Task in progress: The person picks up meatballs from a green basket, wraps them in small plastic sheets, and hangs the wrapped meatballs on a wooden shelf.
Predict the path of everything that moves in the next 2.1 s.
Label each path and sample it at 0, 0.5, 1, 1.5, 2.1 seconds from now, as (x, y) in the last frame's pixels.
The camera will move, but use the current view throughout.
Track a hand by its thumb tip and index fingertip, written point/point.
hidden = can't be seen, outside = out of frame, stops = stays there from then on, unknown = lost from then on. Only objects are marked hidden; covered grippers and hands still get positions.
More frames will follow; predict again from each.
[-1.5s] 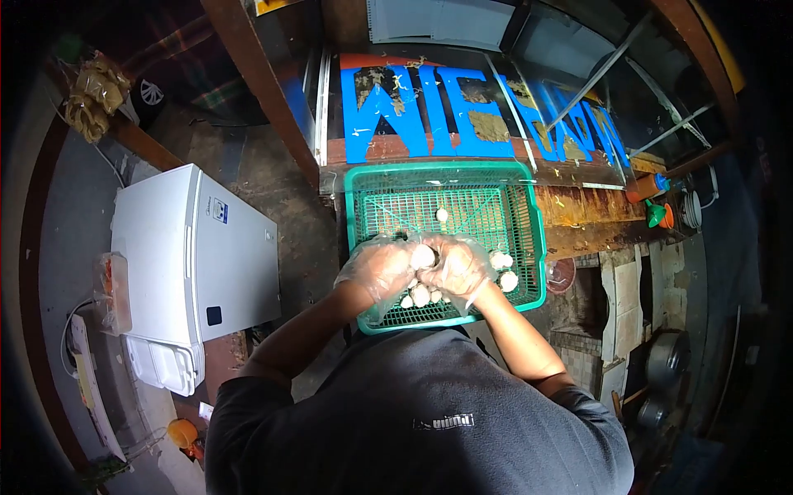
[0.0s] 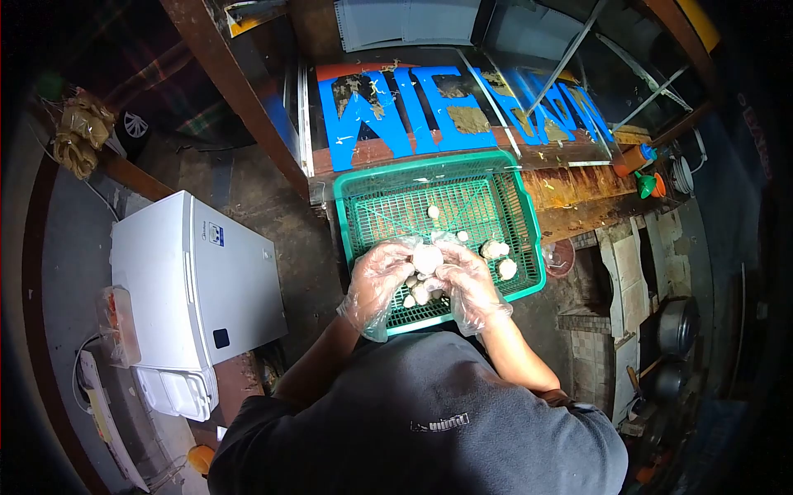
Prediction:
large pale meatball: (428, 259) (456, 251) (473, 242) (467, 243) (465, 249)
left hand: (410, 268)/(411, 250) (445, 267)/(442, 244) (464, 257)/(461, 236) (453, 260)/(444, 237) (453, 267)/(448, 242)
right hand: (439, 270)/(434, 245) (467, 262)/(462, 234) (485, 258)/(476, 225) (478, 257)/(470, 228) (477, 263)/(467, 230)

